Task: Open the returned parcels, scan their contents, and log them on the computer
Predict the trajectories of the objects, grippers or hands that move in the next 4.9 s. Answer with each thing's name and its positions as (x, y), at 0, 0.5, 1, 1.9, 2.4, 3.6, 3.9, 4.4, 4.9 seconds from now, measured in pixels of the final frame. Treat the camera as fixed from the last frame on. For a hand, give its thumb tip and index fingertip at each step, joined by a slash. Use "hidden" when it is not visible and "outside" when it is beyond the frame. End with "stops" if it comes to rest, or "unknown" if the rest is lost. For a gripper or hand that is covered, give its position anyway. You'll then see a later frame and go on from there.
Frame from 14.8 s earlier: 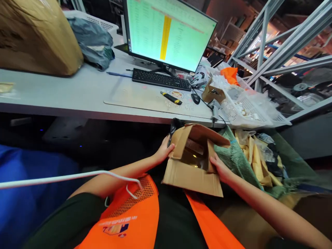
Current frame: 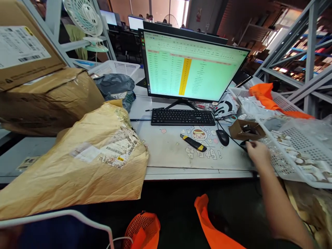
yellow plastic mailer bag: hidden hidden hidden (100, 162) (100, 168) (99, 178) (93, 185) (101, 187) (115, 185)
black and yellow utility knife: (193, 143) (193, 143) (192, 143) (154, 142) (153, 106) hidden hidden (189, 145) (189, 145)
right hand: (244, 142)/(245, 144) (198, 124)/(200, 118) (193, 138)/(194, 133) (161, 145)/(154, 133) (161, 114)/(159, 108) (113, 154)/(112, 149) (111, 154)/(109, 152) (118, 160)/(117, 158) (145, 159)/(143, 163)

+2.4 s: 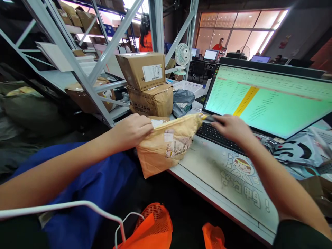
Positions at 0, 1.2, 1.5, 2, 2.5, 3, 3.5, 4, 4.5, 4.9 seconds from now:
yellow plastic mailer bag: (167, 144) (164, 149) (159, 152) (162, 156) (169, 159) (157, 168) (153, 171) (160, 167) (162, 168) (164, 166)
black and yellow utility knife: (212, 119) hidden hidden (228, 166) stops
left hand: (153, 131)/(149, 134) (164, 132)/(163, 131) (174, 134)/(175, 135) (177, 134)/(175, 135) (165, 136)/(158, 137) (163, 139)/(159, 138) (145, 146)/(157, 143) (158, 147)/(166, 147) (164, 153)/(163, 147) (161, 144)/(162, 146)
right hand: (213, 127)/(212, 122) (174, 140)/(174, 137) (173, 139)/(171, 138) (174, 145)/(174, 144) (190, 155)/(186, 157) (171, 143)/(166, 142) (178, 160)/(174, 162) (195, 172)/(187, 172) (190, 176)/(183, 178) (196, 176)/(192, 178)

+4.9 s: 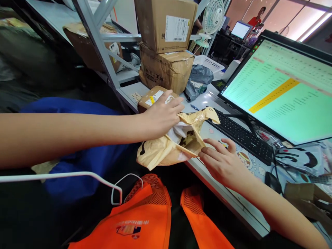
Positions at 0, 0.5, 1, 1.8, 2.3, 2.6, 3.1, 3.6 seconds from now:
yellow plastic mailer bag: (174, 142) (172, 134) (170, 134) (167, 140) (177, 146) (181, 147) (173, 149) (165, 146)
white pouch with black lettering: (179, 133) (179, 133) (179, 133) (179, 133) (179, 133) (179, 133) (175, 140) (165, 143)
left hand: (173, 119)/(173, 121) (172, 114)/(172, 115) (181, 117)/(183, 112) (174, 146)/(168, 143) (152, 142)/(152, 145) (147, 136)/(146, 139) (160, 135)/(162, 137) (140, 147)/(148, 140)
right hand: (206, 159)/(200, 159) (199, 156)/(190, 150) (182, 140)/(180, 145) (172, 146)/(174, 150) (204, 160)/(204, 168) (219, 166)/(216, 172) (179, 149)/(171, 145) (162, 135)/(164, 138)

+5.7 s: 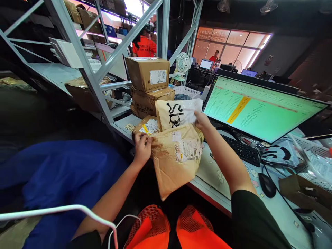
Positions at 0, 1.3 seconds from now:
white pouch with black lettering: (179, 116) (207, 128)
right hand: (193, 110)/(193, 109) (211, 119)/(209, 124)

